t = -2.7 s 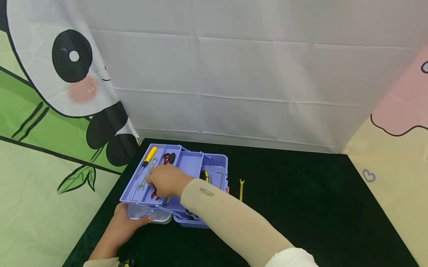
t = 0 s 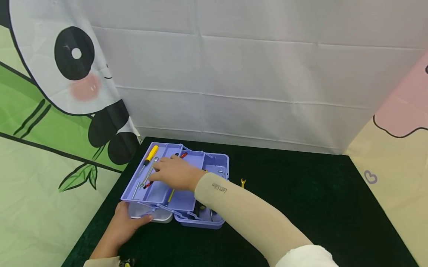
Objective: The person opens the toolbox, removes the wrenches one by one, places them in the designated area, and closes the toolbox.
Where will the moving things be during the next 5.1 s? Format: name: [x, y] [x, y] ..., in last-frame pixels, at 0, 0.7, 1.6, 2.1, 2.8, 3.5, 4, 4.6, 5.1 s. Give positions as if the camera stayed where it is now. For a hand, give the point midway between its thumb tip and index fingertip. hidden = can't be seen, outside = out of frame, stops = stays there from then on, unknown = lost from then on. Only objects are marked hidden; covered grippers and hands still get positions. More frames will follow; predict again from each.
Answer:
red combination wrench: [165, 171] [181, 164] [249, 182] [262, 199] [263, 201] [260, 202] [259, 204] [260, 213] [260, 213]
right hand: [150, 182] [175, 168] [235, 176] [255, 182] [256, 186] [253, 190] [252, 193] [247, 186] [228, 172]

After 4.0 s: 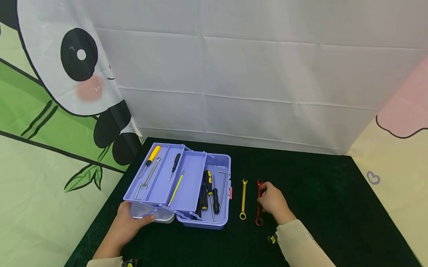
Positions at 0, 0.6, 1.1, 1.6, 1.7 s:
red combination wrench: [259, 202] [260, 211] stops
right hand: [253, 194] [248, 186] [229, 173] [196, 165] [189, 164]

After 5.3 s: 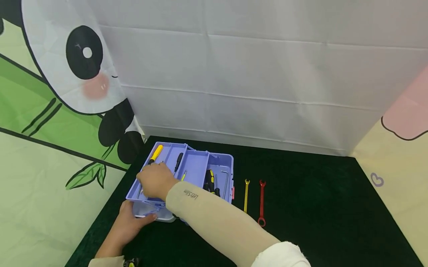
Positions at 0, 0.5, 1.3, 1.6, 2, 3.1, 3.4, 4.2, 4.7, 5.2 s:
silver combination wrench: hidden hidden [137, 192] [138, 191] [137, 185] [182, 171] [211, 183] [262, 186] [276, 193] [276, 198]
right hand: [137, 186] [137, 191] [134, 193] [136, 191] [137, 183] [176, 178] [199, 176] [251, 178] [267, 186] [268, 192]

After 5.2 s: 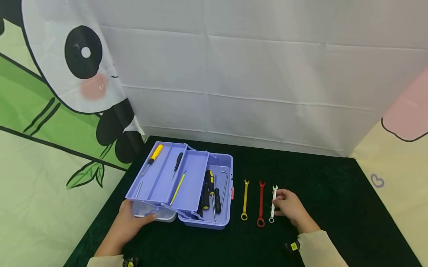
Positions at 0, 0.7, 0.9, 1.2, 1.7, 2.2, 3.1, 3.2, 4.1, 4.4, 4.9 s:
right hand: [267, 196] [268, 195] [268, 196] [268, 196] [267, 193] [258, 189] [223, 198] [221, 200] [220, 203] stops

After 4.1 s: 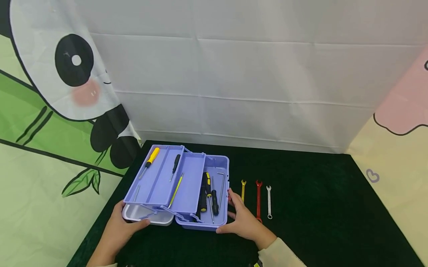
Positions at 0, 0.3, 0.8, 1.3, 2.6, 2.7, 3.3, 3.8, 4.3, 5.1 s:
purple toolbox with white lid: [185, 188] [184, 187] [184, 186] [182, 185] [190, 185] [191, 185] [196, 183] [201, 181] [205, 180] [207, 182]
left hand: [133, 206] [133, 205] [132, 197] [134, 195] [160, 192] [163, 192] [174, 193] [193, 197] [211, 203] [220, 209]
right hand: [218, 205] [217, 205] [217, 205] [215, 205] [215, 205] [215, 205] [218, 202] [221, 199] stops

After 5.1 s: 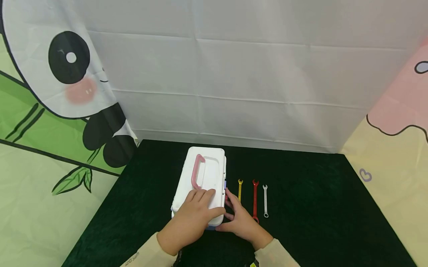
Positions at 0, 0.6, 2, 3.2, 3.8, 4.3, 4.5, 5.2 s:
left hand: [211, 216] [211, 214] [174, 203] [174, 196] stops
right hand: [215, 204] [215, 204] [217, 188] [221, 186] [232, 182] [232, 180] [229, 179] [226, 177]

